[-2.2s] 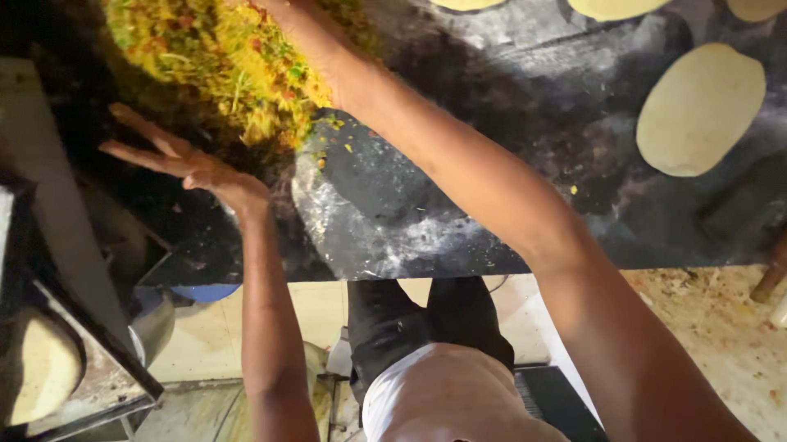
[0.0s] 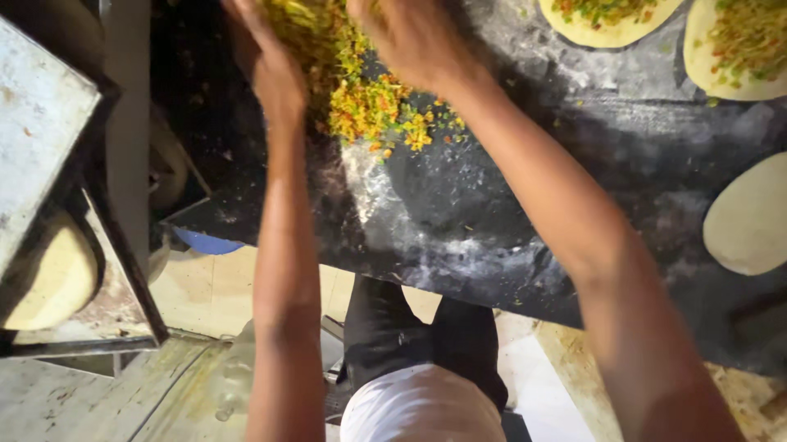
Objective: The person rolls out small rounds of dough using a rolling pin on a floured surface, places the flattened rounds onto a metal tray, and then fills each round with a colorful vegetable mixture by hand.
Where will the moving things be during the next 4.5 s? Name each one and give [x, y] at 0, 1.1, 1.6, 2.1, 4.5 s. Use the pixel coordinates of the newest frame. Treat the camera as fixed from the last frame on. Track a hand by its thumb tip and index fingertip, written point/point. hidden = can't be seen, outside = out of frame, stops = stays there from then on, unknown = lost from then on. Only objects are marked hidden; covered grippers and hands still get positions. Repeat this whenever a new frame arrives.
handful of vegetable mixture: hidden [373, 18] [516, 112] outside [774, 185]
left hand: [254, 11]/outside [222, 127]/[169, 70] [266, 158]/[231, 65] [736, 170]/[772, 116] outside
right hand: [373, 17]/[393, 8] [341, 50]/outside [542, 80]/[495, 50] [738, 202]/outside unknown

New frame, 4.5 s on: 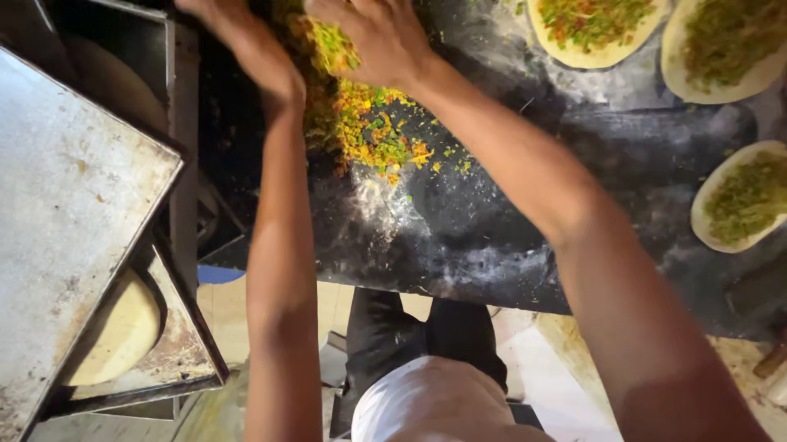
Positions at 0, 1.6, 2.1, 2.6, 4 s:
left hand: [222, 12]/outside outside [783, 34]/[780, 22] outside [458, 32]/outside

